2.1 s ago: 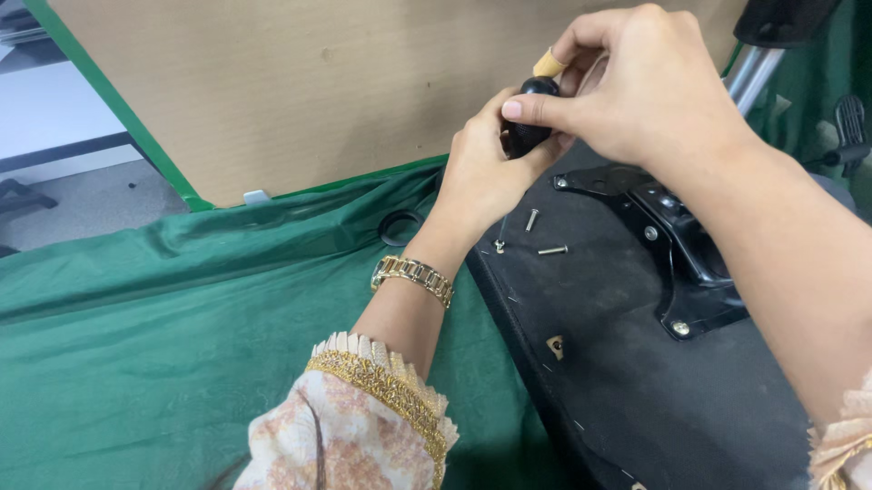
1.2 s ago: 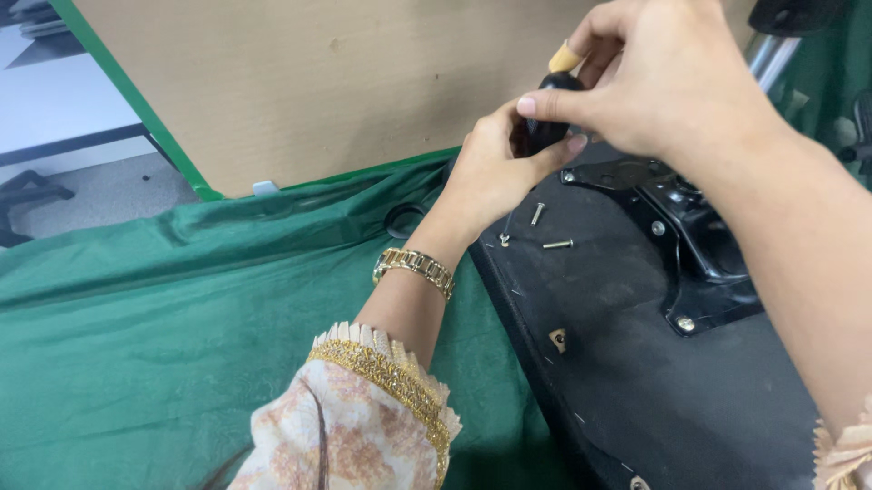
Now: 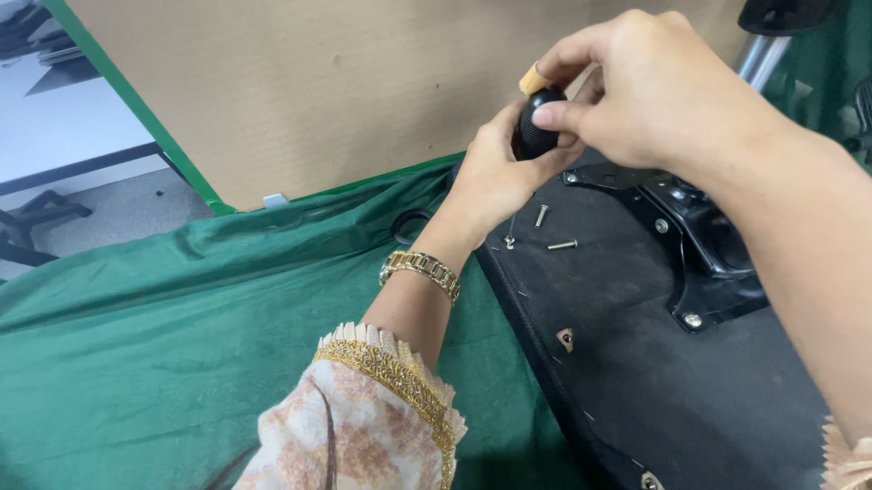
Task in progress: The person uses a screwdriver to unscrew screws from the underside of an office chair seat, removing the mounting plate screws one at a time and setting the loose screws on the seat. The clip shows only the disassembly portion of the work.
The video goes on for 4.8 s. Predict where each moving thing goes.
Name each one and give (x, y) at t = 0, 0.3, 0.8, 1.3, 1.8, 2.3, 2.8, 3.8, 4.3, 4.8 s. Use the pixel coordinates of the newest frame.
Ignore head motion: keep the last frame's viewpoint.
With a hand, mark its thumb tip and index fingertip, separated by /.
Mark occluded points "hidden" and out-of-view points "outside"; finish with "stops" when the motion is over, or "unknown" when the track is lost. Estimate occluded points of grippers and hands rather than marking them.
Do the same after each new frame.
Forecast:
black-handled screwdriver: (533, 140) (527, 136) (534, 132) (545, 130) (550, 133) (544, 138) (533, 142) (542, 148) (539, 144) (531, 140)
left hand: (581, 152)/(555, 111) (574, 148)/(553, 110) (583, 146)/(543, 113) (575, 142)/(563, 107) (577, 137)/(553, 91) (573, 136)/(547, 99) (570, 148)/(556, 122) (576, 163)/(557, 138) (576, 144)/(553, 99) (572, 143)/(561, 113)
right hand: (542, 114)/(541, 72) (540, 126)/(524, 90) (544, 129)/(522, 86) (569, 90)/(554, 63) (567, 97)/(559, 71) (562, 107)/(553, 74) (541, 119)/(539, 82) (535, 123)/(564, 84) (534, 122)/(556, 84) (534, 119)/(552, 79)

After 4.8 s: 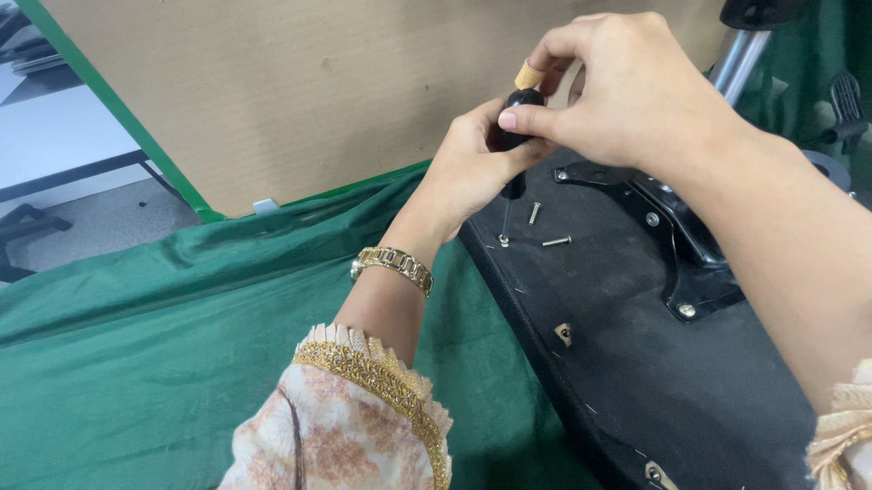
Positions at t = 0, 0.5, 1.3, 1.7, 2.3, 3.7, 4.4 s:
black-handled screwdriver: (516, 142) (524, 152) (521, 166) (506, 166) (515, 159) (510, 137) (508, 138)
silver screw: (504, 240) (499, 242) (505, 244) (496, 239) (501, 230) (485, 231) (489, 233)
left hand: (556, 143)/(545, 115) (565, 156)/(554, 138) (553, 176)/(551, 158) (547, 177)/(538, 163) (531, 170)/(503, 126) (533, 113)/(503, 82) (540, 142)/(513, 101)
right hand: (518, 121)/(534, 82) (513, 128)/(516, 89) (509, 146)/(522, 95) (511, 154)/(495, 124) (510, 154)/(509, 113) (521, 103)/(526, 76) (505, 114)/(524, 74)

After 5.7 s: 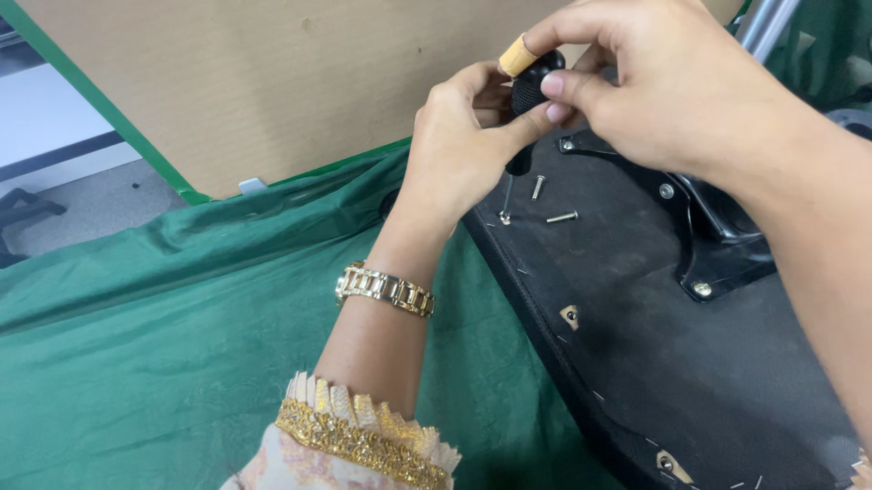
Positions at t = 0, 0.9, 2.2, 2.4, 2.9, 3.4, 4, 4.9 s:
black-handled screwdriver: (527, 116) (530, 126) (534, 108) (538, 100) (550, 107) (541, 109) (520, 115) (530, 112)
silver screw: (504, 216) (515, 221) (511, 214) (512, 208) (512, 212) (515, 211) (519, 205) hidden
left hand: (559, 114)/(517, 76) (569, 133)/(549, 88) (560, 139)/(554, 112) (556, 138)/(551, 112) (573, 143)/(563, 122) (562, 142)/(559, 129) (559, 132)/(550, 137) (556, 134)/(542, 136)
right hand: (548, 80)/(527, 49) (519, 99)/(548, 55) (556, 44)/(532, 18) (549, 38)/(569, 6) (579, 42)/(566, 16) (548, 57)/(535, 20) (527, 78)/(518, 37) (547, 64)/(545, 24)

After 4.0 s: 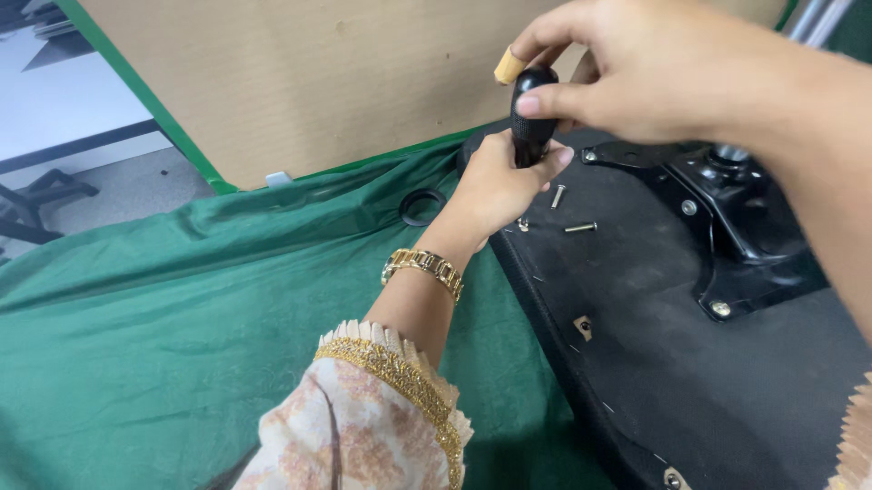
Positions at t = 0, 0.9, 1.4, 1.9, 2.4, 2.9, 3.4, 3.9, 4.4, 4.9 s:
black-handled screwdriver: (530, 139) (541, 136) (549, 144) (554, 145) (555, 144) (530, 151) (518, 151) (532, 162) (513, 158) (598, 223)
silver screw: (523, 225) hidden hidden hidden (522, 231) (522, 235) (522, 235) (528, 246) (524, 236) (514, 228)
left hand: (568, 157)/(558, 161) (565, 159)/(551, 159) (571, 171)/(564, 168) (571, 170)/(566, 165) (572, 174)/(576, 163) (561, 186)/(559, 167) (547, 188)/(547, 170) (549, 198)/(550, 178) (539, 199)/(517, 176) (623, 294)/(601, 239)
right hand: (538, 105)/(532, 66) (559, 93)/(559, 55) (550, 103)/(546, 58) (549, 88)/(551, 53) (588, 105)/(560, 84) (527, 106)/(499, 65) (507, 113)/(469, 45) (516, 123)/(504, 35) (483, 170)/(487, 119) (590, 231)/(580, 202)

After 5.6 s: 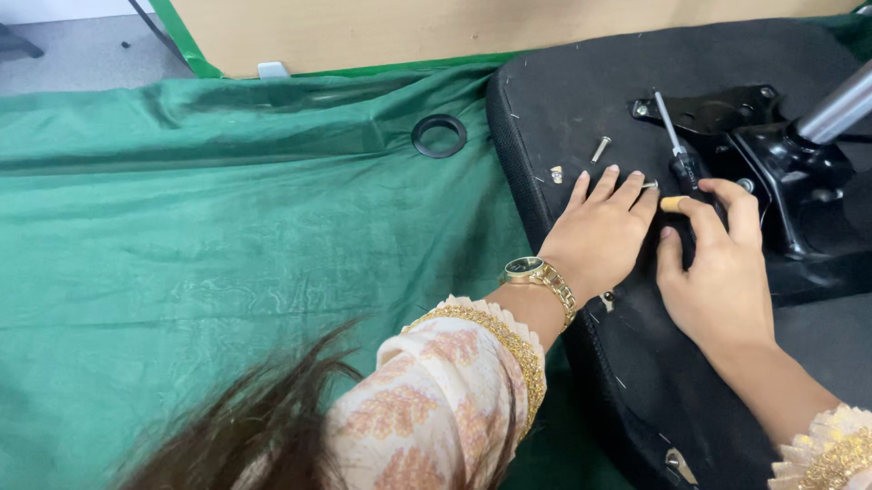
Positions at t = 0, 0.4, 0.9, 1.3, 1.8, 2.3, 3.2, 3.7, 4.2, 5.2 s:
black-handled screwdriver: (685, 170) (689, 168) (703, 176) (703, 176) (703, 176) (703, 176) (703, 176) (682, 160) outside (819, 182)
silver screw: (649, 185) (648, 202) (646, 226) (645, 247) (627, 270) (603, 286) (610, 272) (615, 264) (618, 265) (619, 258)
left hand: (637, 226)/(652, 183) (650, 223)/(660, 206) (660, 240)/(654, 211) (569, 230)/(566, 210) (589, 241)/(553, 215) (582, 249)/(593, 237) (638, 284)/(609, 261) (636, 284)/(635, 273) (653, 295)/(627, 276) (648, 279)/(627, 270)
right hand: (665, 236)/(671, 205) (661, 239)/(672, 202) (686, 248)/(682, 234) (672, 265)/(669, 240) (647, 282)/(644, 258) (612, 284)/(637, 274) (614, 272)/(638, 260) (663, 222)/(681, 177) outside outside

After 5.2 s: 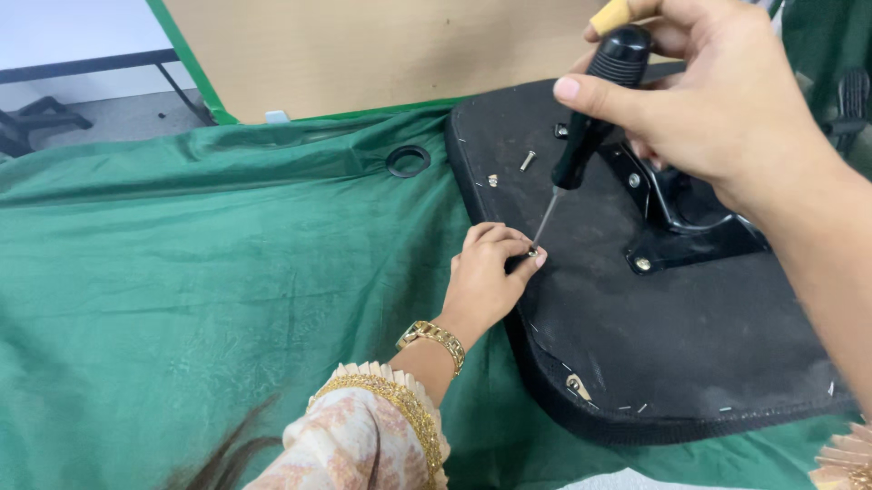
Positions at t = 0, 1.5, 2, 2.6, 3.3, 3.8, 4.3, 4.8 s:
black-handled screwdriver: (578, 152) (569, 158) (568, 156) (551, 155) (541, 155) (548, 151) (553, 147) (556, 149)
silver screw: (533, 253) (531, 262) (523, 264) (526, 257) (508, 247) (495, 247) stops
left hand: (541, 260)/(530, 257) (531, 264)/(541, 253) (527, 266)/(548, 244) (516, 264)/(538, 251) (575, 134)/(583, 133) (579, 153)/(575, 110) (595, 138)/(593, 98) (587, 135)/(593, 84)
right hand: (577, 93)/(601, 56) (573, 113)/(596, 76) (577, 119)/(603, 68) (535, 125)/(555, 58) (540, 107)/(560, 32) (562, 105)/(558, 63) (576, 110)/(571, 50) (580, 117)/(566, 71)

